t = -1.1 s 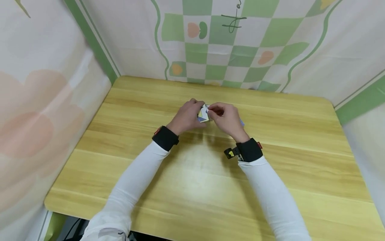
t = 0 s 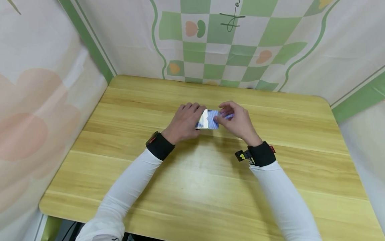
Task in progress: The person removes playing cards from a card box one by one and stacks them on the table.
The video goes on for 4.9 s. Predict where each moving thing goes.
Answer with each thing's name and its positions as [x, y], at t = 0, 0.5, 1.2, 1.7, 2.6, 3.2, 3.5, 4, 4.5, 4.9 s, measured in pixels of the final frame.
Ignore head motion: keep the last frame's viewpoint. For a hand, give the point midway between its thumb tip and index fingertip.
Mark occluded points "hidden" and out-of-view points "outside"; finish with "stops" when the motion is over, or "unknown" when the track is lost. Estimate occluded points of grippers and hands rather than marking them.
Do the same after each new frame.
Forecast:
white patterned card box: [202, 120] [202, 123] [197, 125] [192, 119] [195, 120] [195, 121] [199, 121] [208, 127] [208, 126] [206, 124]
blue-backed playing card: [213, 119] [215, 124] [216, 126] [229, 114] stops
left hand: [209, 120] [209, 124] [206, 125] [197, 120] [200, 121] [201, 122] [203, 123] [214, 128] stops
right hand: [222, 114] [219, 127] [225, 129] [238, 116] [236, 120] [236, 121] [233, 116] [224, 125] [221, 126] [231, 123]

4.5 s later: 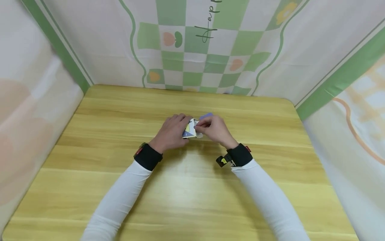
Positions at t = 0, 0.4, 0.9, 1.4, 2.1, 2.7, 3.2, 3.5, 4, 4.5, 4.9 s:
blue-backed playing card: hidden [199, 126] [206, 126] [205, 128] [208, 120] stops
right hand: [202, 128] [210, 125] [210, 131] [206, 132] [217, 122] [218, 121] [215, 123] stops

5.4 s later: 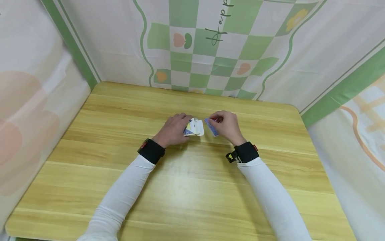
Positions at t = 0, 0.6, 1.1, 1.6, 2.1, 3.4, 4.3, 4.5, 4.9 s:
blue-backed playing card: hidden hidden [203, 127] [206, 128] [208, 130] [213, 121] stops
right hand: [215, 121] [207, 125] [212, 126] [210, 131] [209, 133] [220, 122] stops

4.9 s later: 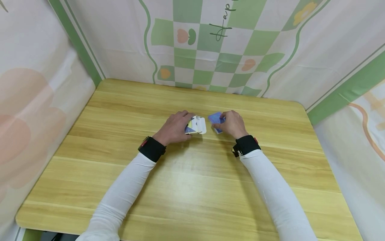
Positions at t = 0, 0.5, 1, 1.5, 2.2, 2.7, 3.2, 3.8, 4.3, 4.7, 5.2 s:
blue-backed playing card: [217, 119] [216, 119] [216, 120] [217, 128] hidden hidden hidden hidden hidden hidden hidden
blue-backed playing card: hidden hidden hidden hidden [203, 125] [205, 125] [208, 126] [208, 126] [216, 119] stops
right hand: [223, 122] [223, 122] [223, 122] [215, 120] [211, 126] [214, 123] [211, 130] [216, 130] [225, 123] [227, 120] [225, 123]

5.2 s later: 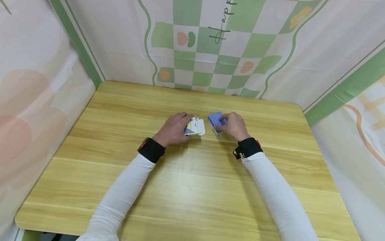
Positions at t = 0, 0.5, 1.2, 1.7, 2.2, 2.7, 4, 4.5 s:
right hand: [224, 124] [224, 125] [224, 125] [224, 126] [224, 125] [224, 125] [207, 128] [208, 129]

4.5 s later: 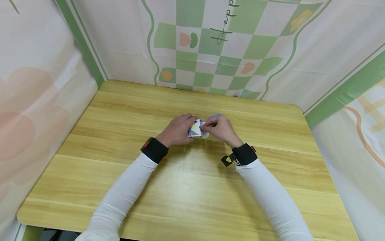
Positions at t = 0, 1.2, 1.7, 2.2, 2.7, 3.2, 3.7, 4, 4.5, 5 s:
blue-backed playing card: [203, 128] [206, 129] [208, 129] [209, 128] [217, 120] [216, 119] [216, 120] stops
right hand: [209, 129] [210, 133] [210, 134] [217, 132] [225, 123] [224, 123] [224, 124] [224, 124] [223, 124] [222, 121]

